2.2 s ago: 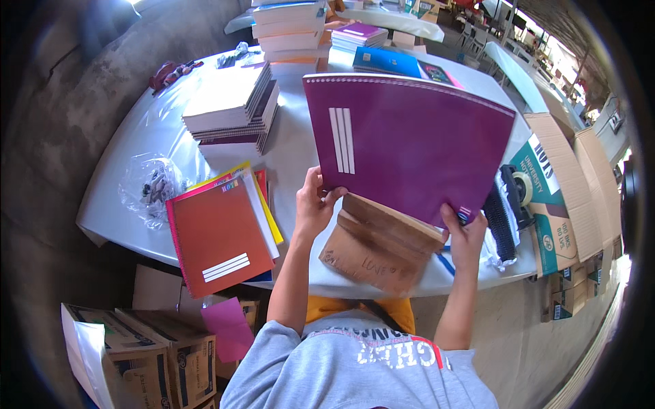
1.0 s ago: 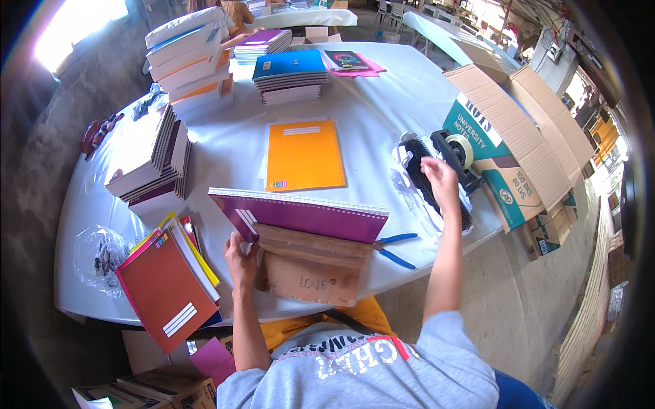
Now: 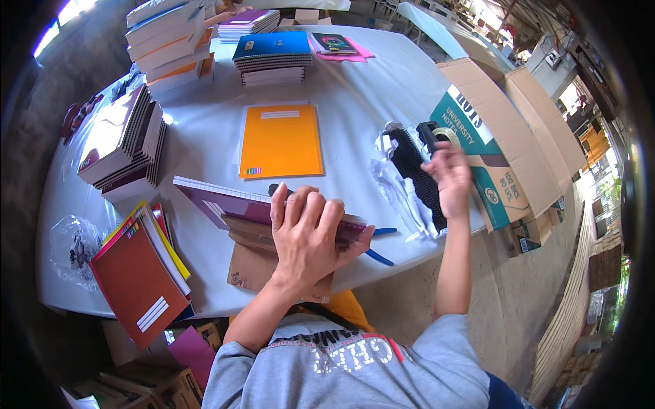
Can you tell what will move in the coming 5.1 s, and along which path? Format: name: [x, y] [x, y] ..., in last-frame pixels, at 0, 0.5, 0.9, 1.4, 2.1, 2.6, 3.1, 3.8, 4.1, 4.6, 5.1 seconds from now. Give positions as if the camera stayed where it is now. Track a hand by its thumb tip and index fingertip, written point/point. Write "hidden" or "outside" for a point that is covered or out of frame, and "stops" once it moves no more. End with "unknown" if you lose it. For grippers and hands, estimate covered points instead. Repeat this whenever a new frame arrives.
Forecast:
purple notebook: [264, 209] [265, 211] [264, 211] [264, 212] [263, 223] [265, 234] [258, 216] [255, 213] [254, 214] [249, 215] [268, 213]
black spiral binding coil: [410, 154] [394, 205] [372, 215] [380, 220] [370, 242] [384, 263] [386, 240] [397, 241] [391, 237] [394, 241] [372, 225]
black rubber pad: [276, 189] [276, 189] [276, 189] [276, 189] [276, 189] [276, 189] [345, 163] [367, 222] [351, 210] [338, 190] [342, 175]
left hand: [366, 230]/[337, 205] [358, 224]/[338, 209] [357, 222]/[330, 215] [361, 231]/[332, 218] [339, 244]/[310, 230] [332, 269]/[310, 250] [347, 243]/[311, 222] [348, 241]/[311, 220] [346, 245]/[314, 222] [349, 246]/[303, 186] [306, 218]/[261, 190]
right hand: [442, 159]/[443, 145] [384, 211]/[382, 199] [372, 217]/[368, 205] [373, 230]/[370, 218] [378, 244]/[359, 233] [334, 194]/[323, 178] [329, 176]/[341, 157] [352, 220]/[350, 224] [356, 204]/[351, 200] [354, 185]/[345, 181] [340, 178]/[333, 174]

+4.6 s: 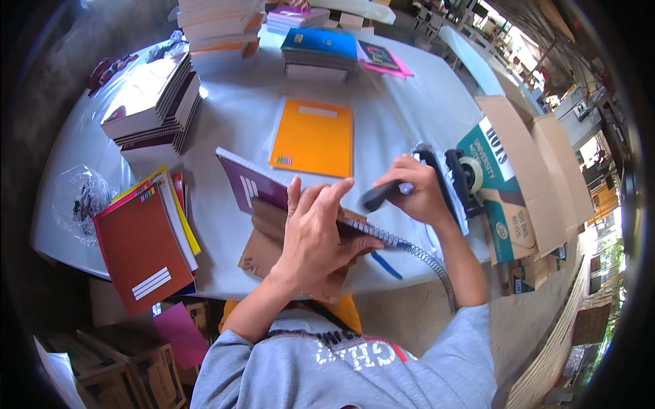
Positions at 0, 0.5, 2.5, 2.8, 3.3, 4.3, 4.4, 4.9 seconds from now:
purple notebook: [287, 200] [309, 200] [329, 203] [328, 203] [319, 202] [327, 177] [321, 177] [304, 189]
black spiral binding coil: [418, 253] [404, 231] [353, 197] [332, 192] [318, 189] [249, 191] [247, 189] [227, 203]
black rubber pad: [381, 194] [398, 180] [296, 149] [311, 139] [298, 139] hidden hidden hidden
left hand: [375, 250]/[348, 183] [339, 215]/[302, 178] [293, 189]/[239, 146] [285, 191]/[231, 152] [282, 188]/[232, 154] [195, 129]/[216, 126] [193, 132]/[213, 132] [169, 149]/[179, 137]
right hand: [387, 193]/[382, 188] [379, 184]/[376, 178] [305, 149]/[295, 144] [281, 156]/[272, 150] [317, 143]/[311, 133] [378, 176]/[385, 143] [379, 182]/[387, 148] [357, 209]/[346, 182]

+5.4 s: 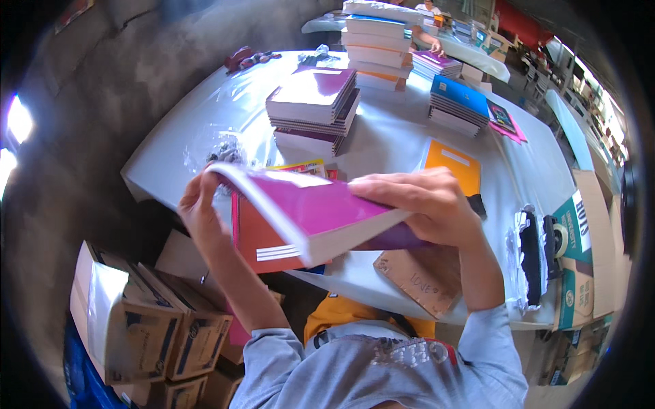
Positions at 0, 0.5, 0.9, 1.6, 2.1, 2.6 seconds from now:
purple notebook: [312, 210] [281, 210] stops
black spiral binding coil: [307, 211] [244, 214] stops
orange notebook: [453, 168] [453, 168] [453, 168] [459, 184] [496, 120] [554, 179]
left hand: [204, 176]/[208, 172] [231, 254]/[231, 241] [425, 170]/[401, 145] [421, 186]/[412, 174] [418, 156]/[411, 150] [402, 191]/[374, 129]
right hand: [386, 197]/[359, 183] [391, 200]/[373, 193] [470, 188]/[483, 173] [470, 187]/[468, 189] [502, 129]/[502, 119] [521, 189]/[510, 143]

